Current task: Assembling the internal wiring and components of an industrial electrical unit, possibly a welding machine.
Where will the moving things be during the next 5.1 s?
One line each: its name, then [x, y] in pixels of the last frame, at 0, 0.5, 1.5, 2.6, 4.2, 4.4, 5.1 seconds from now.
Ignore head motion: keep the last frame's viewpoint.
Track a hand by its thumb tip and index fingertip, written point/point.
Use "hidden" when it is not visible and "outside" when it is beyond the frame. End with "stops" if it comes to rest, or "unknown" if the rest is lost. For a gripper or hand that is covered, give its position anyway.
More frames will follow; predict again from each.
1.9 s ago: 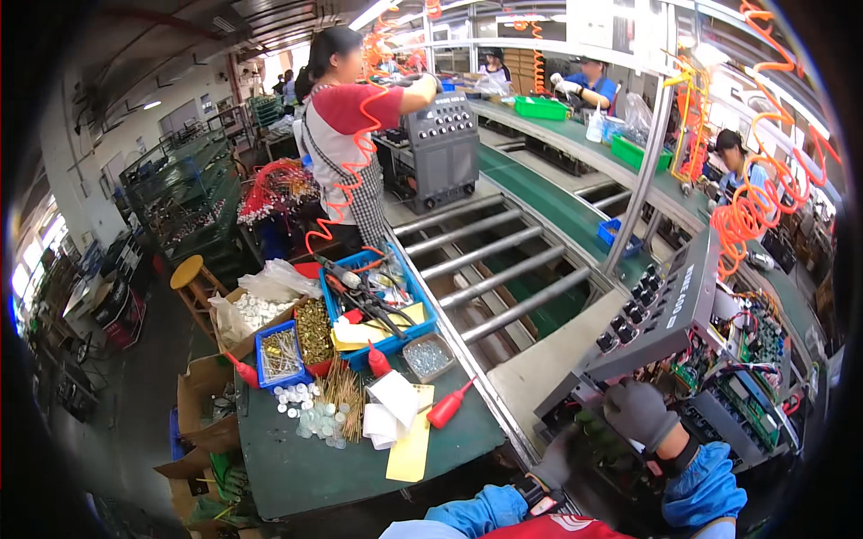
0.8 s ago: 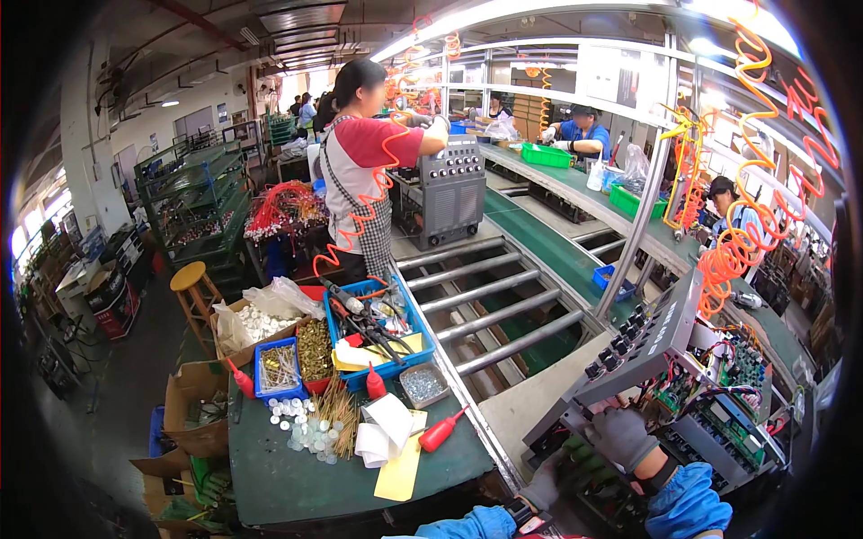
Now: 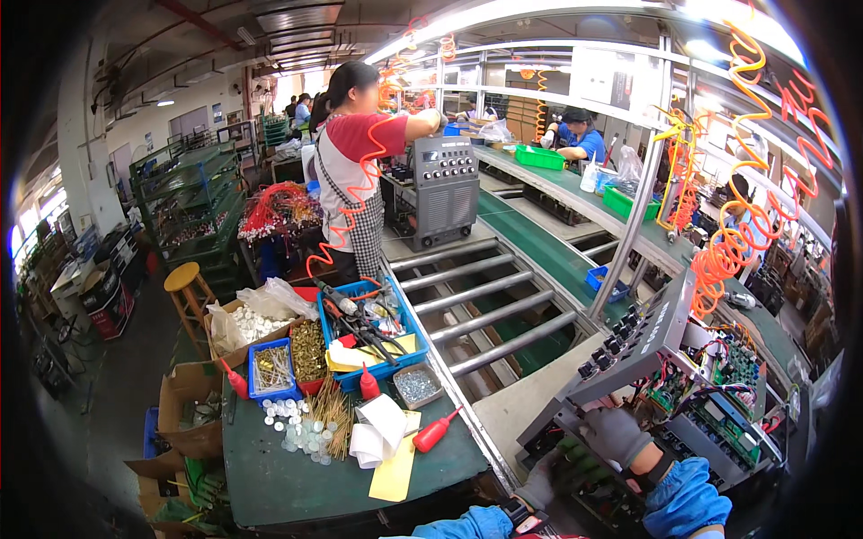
left hand: [559, 448]/[573, 447] [560, 447]/[574, 444] [559, 446]/[571, 446] [550, 447]/[563, 450] [504, 476]/[515, 480] [465, 480]/[476, 484] outside
right hand: [582, 433]/[587, 424] [586, 431]/[589, 412] [594, 438]/[594, 420] [611, 447]/[606, 433] [568, 494]/[568, 488] [503, 481]/[500, 475] [471, 460]/[472, 463]

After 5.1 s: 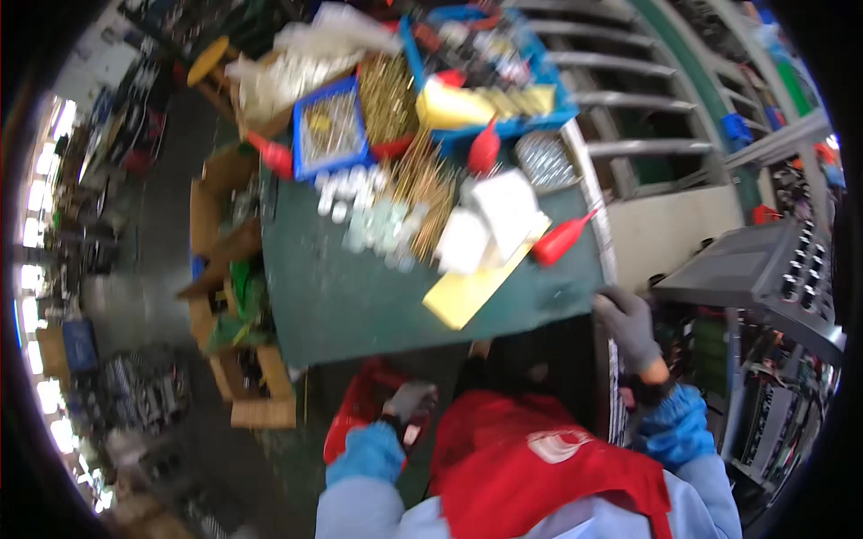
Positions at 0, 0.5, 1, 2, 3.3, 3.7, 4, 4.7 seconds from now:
left hand: [431, 395]/[433, 395] [402, 427]/[389, 413] [409, 424]/[402, 412] [583, 369]/[588, 363] [667, 354]/[683, 363] [662, 348]/[676, 341] [685, 292]/[690, 282] [692, 285]/[693, 279]
right hand: [602, 299]/[597, 299] [626, 416]/[638, 412] [612, 416]/[624, 410] [614, 413]/[620, 416] [667, 382]/[681, 373] [669, 383]/[659, 385] [689, 359]/[683, 358] [704, 380]/[709, 375]

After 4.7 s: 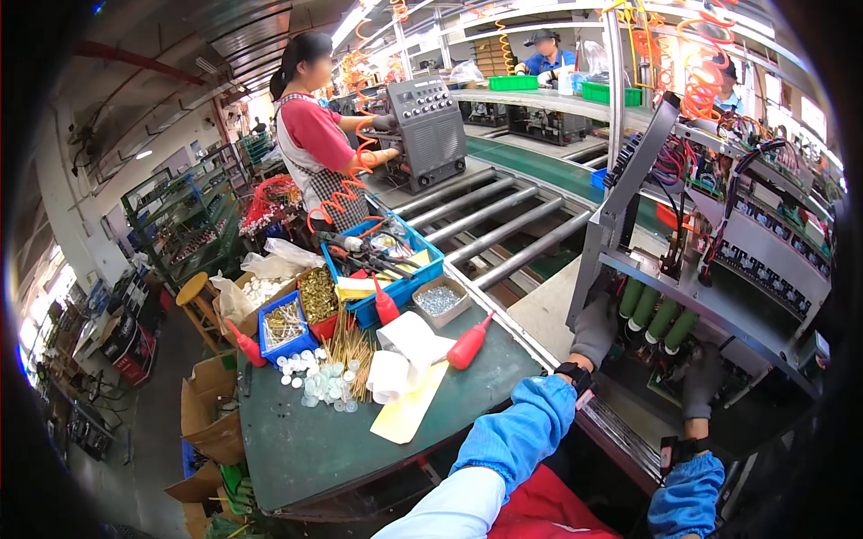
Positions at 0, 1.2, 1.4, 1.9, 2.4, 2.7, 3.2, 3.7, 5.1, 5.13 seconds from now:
black sleeved cable: hidden hidden [671, 378] [666, 392] [670, 386] [689, 370] hidden hidden hidden hidden
left hand: [610, 304]/[609, 300] [609, 349]/[609, 344] [638, 431]/[643, 431] [641, 441]/[642, 439] [639, 416]/[646, 398] [646, 390]/[659, 360] [638, 401]/[654, 376] [645, 403]/[662, 372] [645, 429]/[656, 400] [648, 426]/[660, 391]
right hand: [701, 350]/[703, 343] [692, 401]/[686, 396] [675, 413]/[666, 409] [661, 406]/[655, 404] [647, 408]/[646, 413] [672, 380]/[678, 381] [672, 361]/[675, 368] [676, 376]/[684, 368] [666, 377]/[672, 374] [666, 379]/[670, 378]

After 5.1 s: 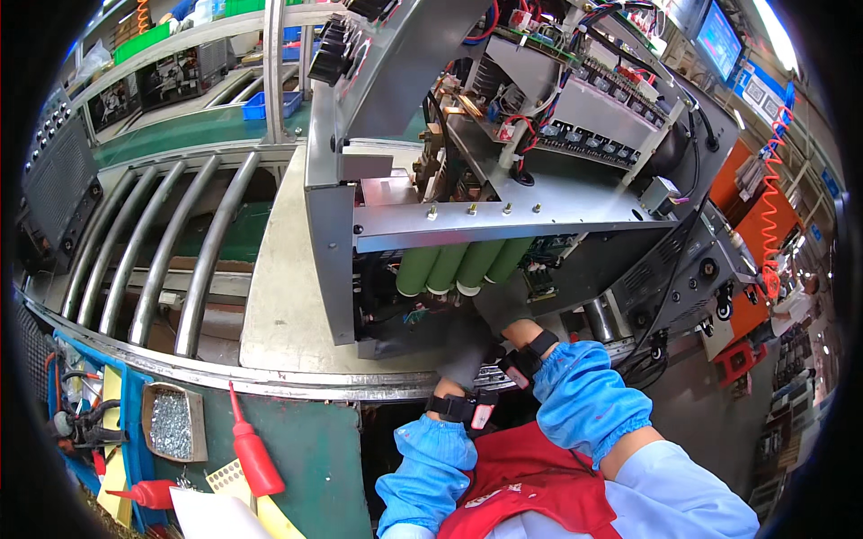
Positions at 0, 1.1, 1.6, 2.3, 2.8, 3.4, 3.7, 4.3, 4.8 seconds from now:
left hand: [497, 340]/[482, 304] [490, 318]/[480, 308] [487, 315]/[479, 311] [482, 321]/[470, 306] [495, 319]/[482, 306] [486, 315]/[483, 298] [495, 315]/[491, 304] [491, 318]/[487, 316] [479, 321]/[473, 301]
right hand: [473, 285]/[474, 280] [476, 303]/[467, 283] [469, 284]/[478, 279] [466, 282]/[470, 277] [475, 278]/[473, 273] [478, 279]/[478, 277] [480, 284]/[482, 282] [477, 285]/[475, 281] [494, 282]/[489, 273]

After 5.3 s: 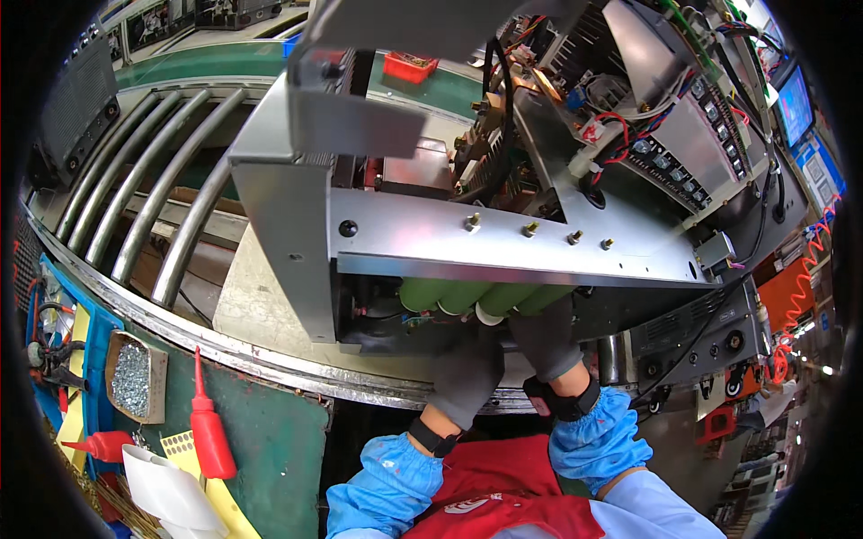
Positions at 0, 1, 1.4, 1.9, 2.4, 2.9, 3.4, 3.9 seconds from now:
left hand: [492, 344]/[492, 313] [487, 338]/[485, 330] [482, 352]/[484, 315] [486, 345]/[481, 326] [509, 345]/[508, 332] [497, 331]/[494, 330] [491, 339]/[486, 318] [484, 335]/[482, 312]

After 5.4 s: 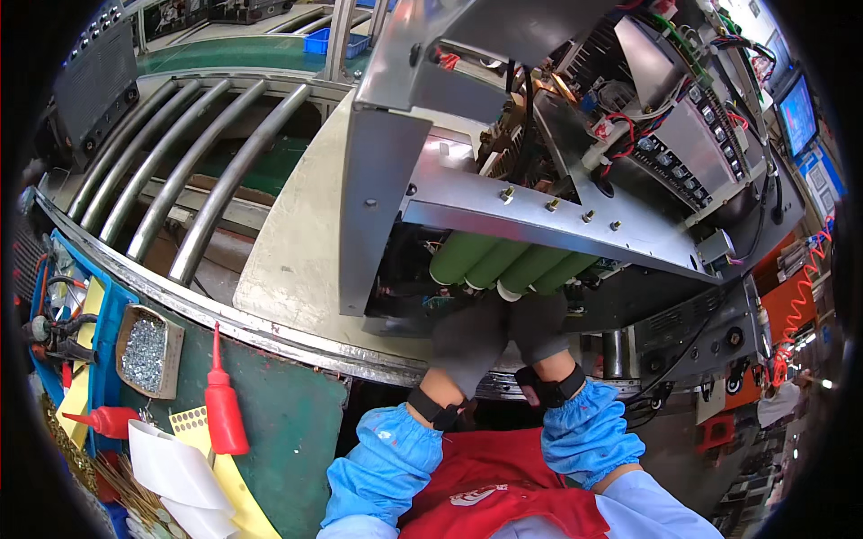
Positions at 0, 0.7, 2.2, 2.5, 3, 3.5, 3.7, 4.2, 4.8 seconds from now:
red squeeze glue bottle: [224, 410] [224, 410] [224, 410] [224, 410] [224, 410] [224, 410] [224, 410] [224, 410] [214, 375]
left hand: [499, 322]/[496, 314] [497, 318]/[491, 297] [488, 328]/[490, 309] [493, 334]/[490, 302] [504, 312]/[499, 293] [494, 307]/[484, 299] [492, 313]/[481, 298] [475, 338]/[460, 308] [236, 387]/[202, 369]
right hand: [511, 291]/[510, 283] [508, 290]/[510, 279] [518, 286]/[519, 272] [519, 293]/[519, 281] [502, 300]/[506, 298] [504, 303]/[507, 269] [499, 305]/[500, 278] [502, 324]/[505, 290] [529, 345]/[534, 322]

